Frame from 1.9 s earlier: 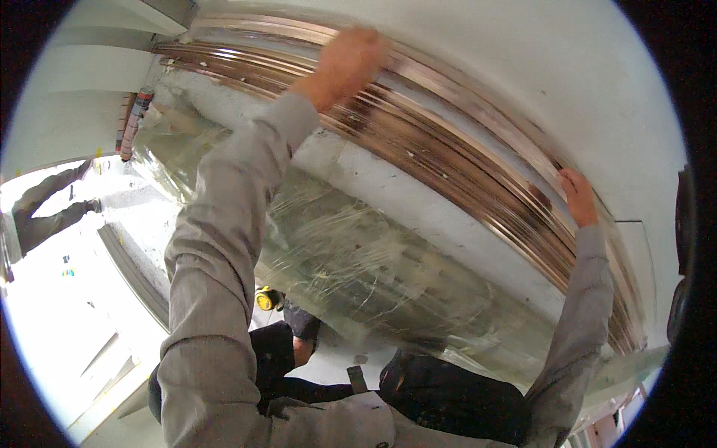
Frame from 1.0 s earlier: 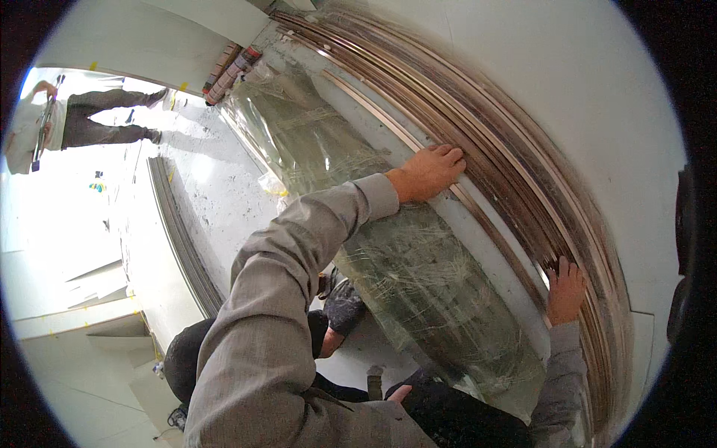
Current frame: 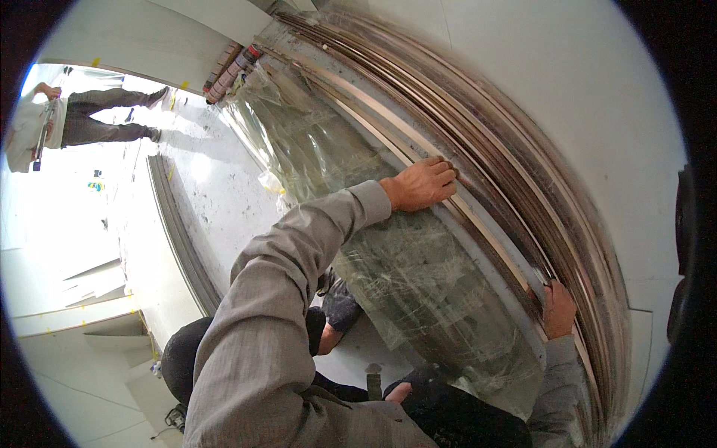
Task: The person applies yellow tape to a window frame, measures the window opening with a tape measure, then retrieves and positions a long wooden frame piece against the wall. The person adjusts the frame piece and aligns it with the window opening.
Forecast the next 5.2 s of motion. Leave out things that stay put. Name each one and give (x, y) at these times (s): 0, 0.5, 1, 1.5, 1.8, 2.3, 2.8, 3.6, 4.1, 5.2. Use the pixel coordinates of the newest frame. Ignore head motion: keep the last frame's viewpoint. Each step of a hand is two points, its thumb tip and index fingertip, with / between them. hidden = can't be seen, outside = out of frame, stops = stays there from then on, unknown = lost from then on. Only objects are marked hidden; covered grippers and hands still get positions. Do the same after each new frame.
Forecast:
plastic-wrapped rose-gold trim strips: (532, 146) (532, 146) (532, 146) (532, 146) (532, 146) (532, 146) (532, 146) (532, 146) (532, 146) (593, 281)
loose bronze metal trim strips: (487, 196) (485, 212) (491, 208) (493, 222) (489, 219) (490, 217) (486, 207) (481, 202) (520, 276) (490, 228)
left hand: (441, 193)/(448, 187) (457, 200)/(469, 182) (467, 166)/(482, 154) (458, 182)/(468, 173) (456, 184)/(465, 178) (460, 189)/(471, 181) (472, 191)/(473, 176) (496, 190)/(498, 159) (463, 213)/(471, 186) (479, 185)/(491, 179)
right hand: (550, 291)/(556, 281) (555, 287)/(564, 275) (573, 273)/(579, 266) (584, 290)/(588, 276) (578, 279)/(584, 276) (560, 279)/(565, 267) (551, 265)/(555, 260) (572, 285)/(574, 289) (581, 291)/(592, 281) (591, 269)/(596, 269)

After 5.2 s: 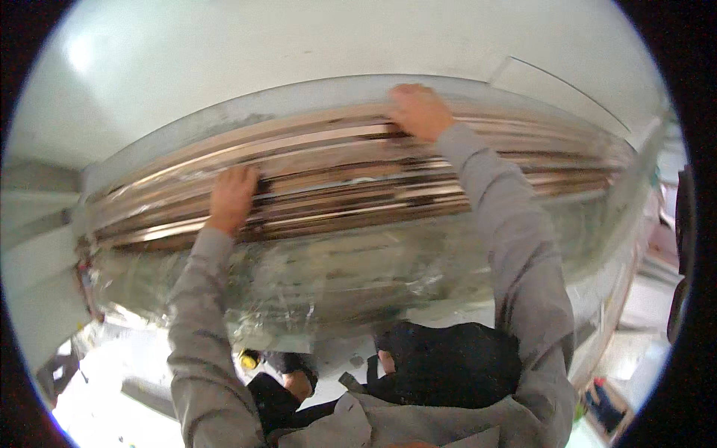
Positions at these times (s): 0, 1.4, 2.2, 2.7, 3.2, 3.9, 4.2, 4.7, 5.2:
plastic-wrapped rose-gold trim strips: (347, 140) (268, 203) (258, 166) (244, 145) (260, 144) (251, 134) (256, 134) (265, 135) (443, 114)
left hand: (245, 187)/(248, 174) (256, 213)/(253, 199) (227, 169)/(216, 144) (216, 172)/(209, 179) (215, 158)/(216, 163) (206, 157)/(211, 157) (209, 150)/(215, 150) (208, 150)/(212, 143) (198, 179)/(203, 165)
right hand: (385, 114)/(394, 107) (432, 181)/(421, 166) (408, 130)/(406, 112) (369, 139)/(363, 115) (376, 143)/(361, 125) (350, 128)/(355, 116) (352, 120)/(366, 111) (360, 131)/(363, 120) (372, 164)/(349, 155)

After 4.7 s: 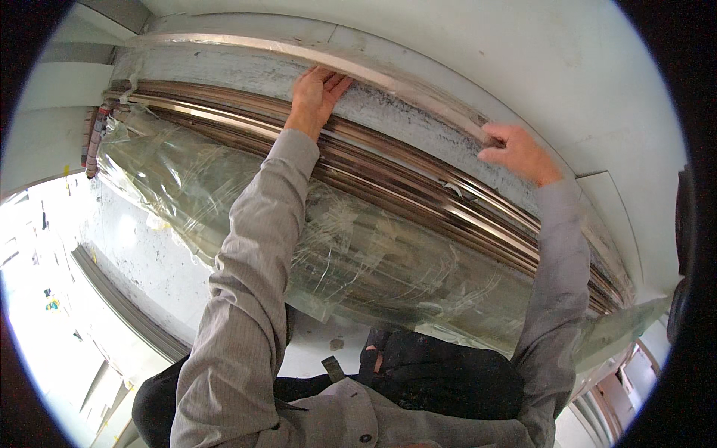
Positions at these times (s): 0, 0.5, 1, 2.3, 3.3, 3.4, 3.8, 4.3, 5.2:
plastic-wrapped rose-gold trim strips: (403, 90) (560, 189) (560, 189) (560, 189) (560, 189) (560, 189) hidden hidden hidden
green plastic-wrapped bundle: (364, 258) (364, 258) (364, 258) (523, 296) (521, 231) (503, 214) (404, 106) (297, 73) (297, 73)
clear-wrapped bundle of pale trim strips: hidden hidden hidden hidden (383, 173) (383, 173) (383, 173) (383, 173) (239, 150)
left hand: (324, 63)/(331, 59) (295, 84)/(309, 73) (274, 84)/(290, 76) (390, 188)/(396, 163) (327, 165)/(335, 135) (298, 156)/(305, 124) (274, 182)/(272, 167) (291, 173)/(284, 173) (208, 166)/(214, 165)
right hand: (485, 149)/(490, 141) (475, 183)/(463, 162) (458, 176)/(456, 157) (503, 302)/(489, 295) (526, 263)/(516, 266) (537, 258)/(524, 266) (604, 177)/(595, 167) (342, 187)/(342, 122) (338, 172)/(343, 147)

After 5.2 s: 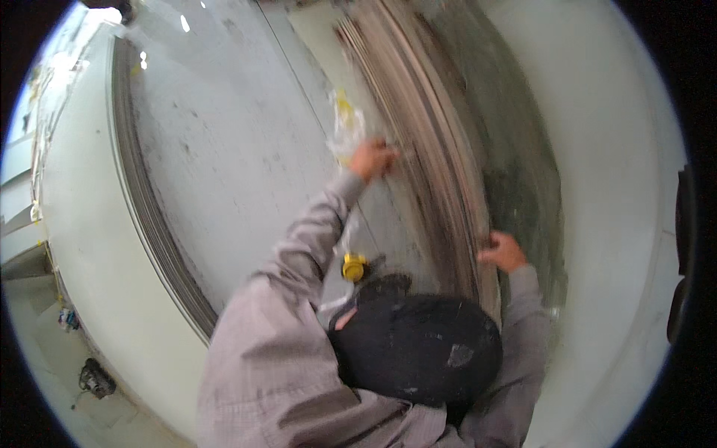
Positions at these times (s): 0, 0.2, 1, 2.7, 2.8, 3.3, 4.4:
yellow tape measure: (354, 267) (354, 267) (296, 112) (272, 19) stops
clear-wrapped bundle of pale trim strips: (459, 190) (471, 216) (471, 216) (389, 3) (387, 7) (410, 22) (412, 45)
clear-wrapped bundle of brown trim strips: (431, 196) (431, 196) (431, 196) (386, 82) (383, 88) (389, 90) (383, 94)
left hand: (399, 150)/(393, 148) (369, 239)/(385, 214) (290, 107)/(314, 82) (352, 32)/(349, 20) (349, 34)/(345, 27) (349, 34)/(344, 32) (349, 35)/(357, 25)
right hand: (479, 256)/(482, 239) (481, 260)/(491, 235) (496, 217)/(499, 194) (378, 17)/(406, 13) (375, 22)/(401, 13) (400, 29)/(412, 21) (387, 21)/(402, 19)

